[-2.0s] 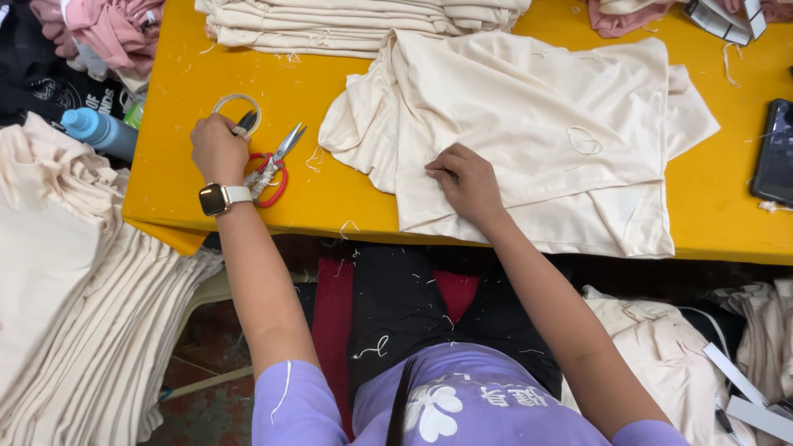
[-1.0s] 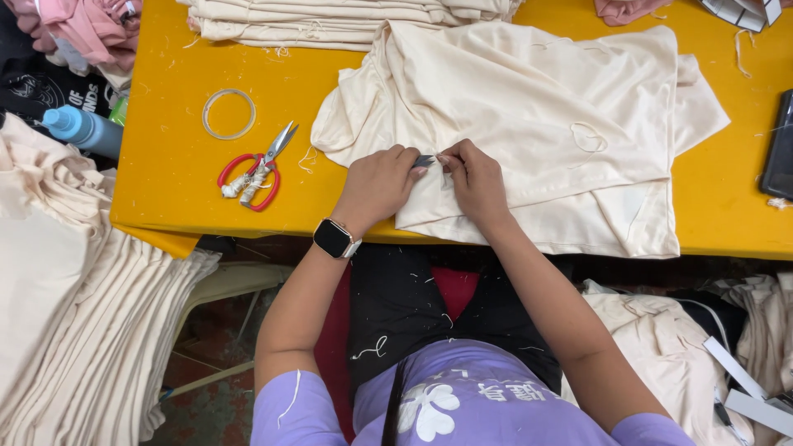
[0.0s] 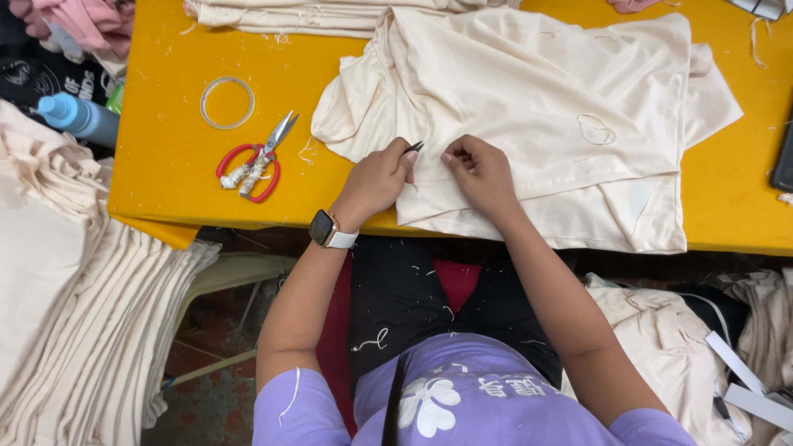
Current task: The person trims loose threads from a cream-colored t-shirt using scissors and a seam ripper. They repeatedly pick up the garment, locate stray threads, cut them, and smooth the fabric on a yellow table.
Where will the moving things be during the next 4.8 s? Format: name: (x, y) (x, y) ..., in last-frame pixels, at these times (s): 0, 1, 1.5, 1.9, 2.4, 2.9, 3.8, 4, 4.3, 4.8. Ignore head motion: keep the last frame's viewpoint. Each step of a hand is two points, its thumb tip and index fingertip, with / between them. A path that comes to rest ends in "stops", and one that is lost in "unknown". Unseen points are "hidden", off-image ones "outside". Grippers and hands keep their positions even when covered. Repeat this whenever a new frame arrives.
black thread snips: (411, 149) (412, 172) (413, 174) (421, 175) (420, 174) (423, 173) stops
left hand: (414, 156)/(413, 165) (403, 187)/(407, 171) (416, 180)/(410, 170) stops

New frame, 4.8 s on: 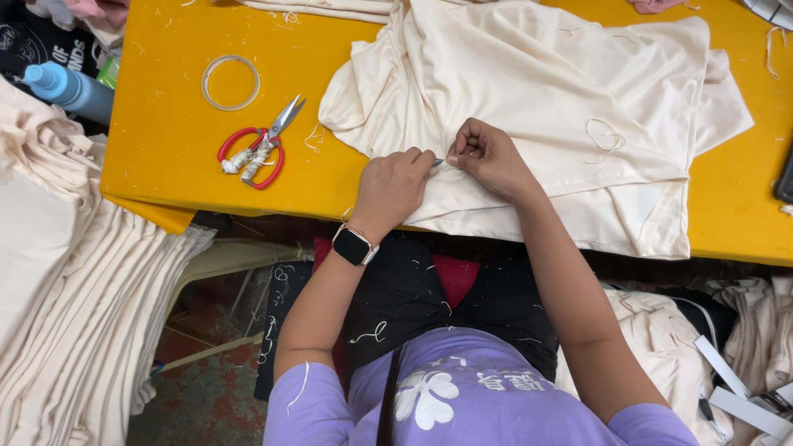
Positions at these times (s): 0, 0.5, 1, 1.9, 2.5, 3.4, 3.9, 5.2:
black thread snips: (436, 162) (424, 158) (414, 178) (409, 197) (414, 134) (411, 152) (415, 153) (280, 137)
left hand: (427, 170)/(426, 166) (423, 164)/(419, 162) (415, 185)/(419, 166) (406, 206)/(410, 190) (414, 148)/(410, 145) (416, 159)/(408, 150) (416, 160)/(410, 152) (399, 170)/(393, 145)
right hand: (449, 161)/(457, 150) (447, 164)/(453, 152) (449, 149)/(452, 148) (437, 144)/(444, 134) (442, 138)/(439, 141) (441, 142)/(445, 145) (438, 142)/(442, 143) (482, 203)/(487, 197)

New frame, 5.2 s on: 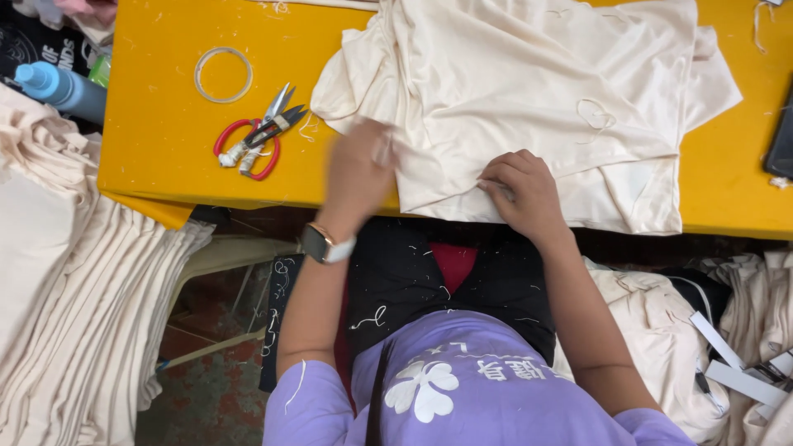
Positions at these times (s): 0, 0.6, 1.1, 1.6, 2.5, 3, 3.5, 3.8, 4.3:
cream t-shirt: (530, 105) (503, 130) (502, 127) (540, 115) (528, 108) (534, 109) (536, 135) (525, 126) (520, 126)
left hand: (394, 155)/(388, 129) (294, 193)/(289, 195) (278, 175)/(278, 167) (255, 156)/(258, 130) (296, 165)/(297, 130) (313, 181)/(306, 136) (350, 228)/(376, 194) (366, 201)/(338, 177) (325, 164)/(306, 139)
right hand: (479, 185)/(483, 179) (663, 212)/(701, 216) (677, 220)/(672, 223) (738, 223)/(732, 200) outside/(792, 175) outside unknown

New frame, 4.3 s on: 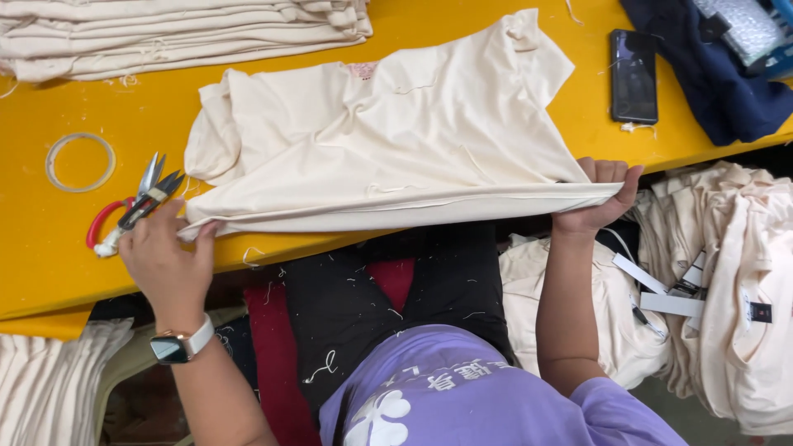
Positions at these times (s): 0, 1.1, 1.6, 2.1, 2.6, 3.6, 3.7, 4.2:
cream t-shirt: (390, 139) (376, 118) stops
red-handled scissors: (126, 216) (139, 208) (192, 202) (346, 211) (310, 225) (345, 248) (348, 251) (362, 255)
left hand: (216, 222)/(187, 203) (127, 231)/(111, 221) (218, 218)/(188, 199) (383, 209)/(357, 208) (356, 207)/(330, 206) (351, 264)/(344, 246) (357, 268)/(348, 248) (361, 272)/(358, 253)
right hand: (639, 166)/(614, 196) (426, 211)/(443, 158) (406, 210)/(417, 165) (397, 216)/(408, 176) (391, 221)/(402, 178) (401, 218)/(415, 170) stops

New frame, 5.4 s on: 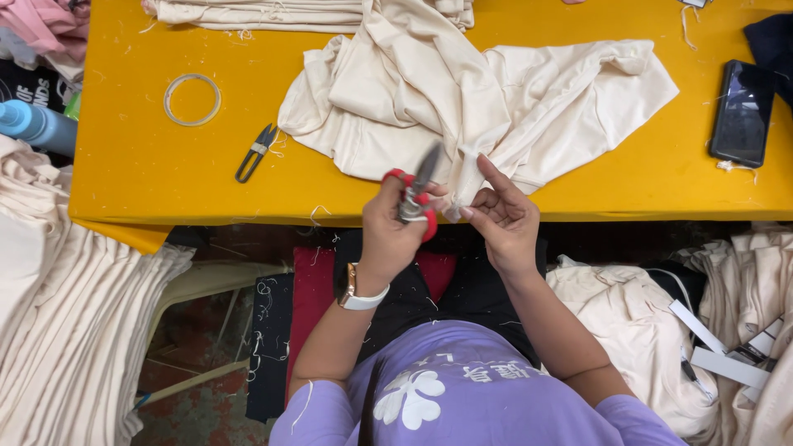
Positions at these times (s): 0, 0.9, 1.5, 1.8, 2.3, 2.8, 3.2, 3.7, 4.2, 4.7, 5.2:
red-handled scissors: (414, 198) (415, 235) (400, 209) (416, 218) (414, 242) (405, 253) (417, 249) (424, 247) stops
left hand: (444, 200)/(427, 192) (408, 251)/(408, 238) (427, 220)/(412, 203) (446, 226)/(432, 217) (440, 252)/(429, 242) (420, 265)/(413, 246) (415, 270)/(413, 251) (416, 267)/(419, 242) (419, 268)/(421, 240) stops
right hand: (460, 209)/(485, 156) (467, 212)/(490, 157) (454, 217)/(498, 155) (472, 211)/(502, 155) (478, 207)/(496, 161) (451, 208)/(464, 166) (453, 214)/(471, 170) stops

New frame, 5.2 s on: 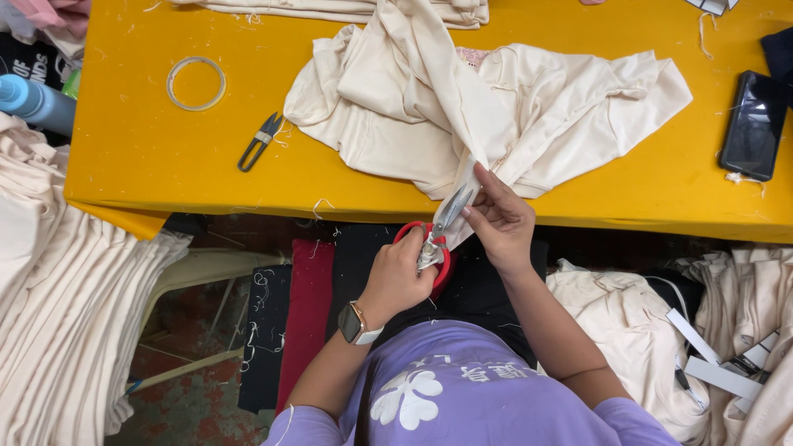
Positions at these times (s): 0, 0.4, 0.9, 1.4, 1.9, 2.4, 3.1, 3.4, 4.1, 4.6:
red-handled scissors: (432, 244) (428, 242) (404, 214) (396, 238) (414, 247) (421, 245) (425, 242) (429, 240) (432, 240) (436, 232)
left hand: (424, 266)/(427, 236) (423, 262)/(427, 237) (431, 220)/(416, 209) (418, 247)/(409, 231) (410, 264)/(411, 245) (413, 265)/(416, 242) (420, 264)/(421, 244) (425, 263)/(425, 243) (426, 263)/(427, 244) (431, 260)/(433, 241)
right hand: (460, 209)/(482, 167) (456, 210)/(477, 167) (451, 216)/(447, 178) (437, 201)/(432, 166) (451, 208)/(467, 165) (456, 204)/(469, 171) (455, 206)/(469, 171) (458, 205)/(472, 168) (463, 201)/(476, 168) (465, 199)/(480, 161)

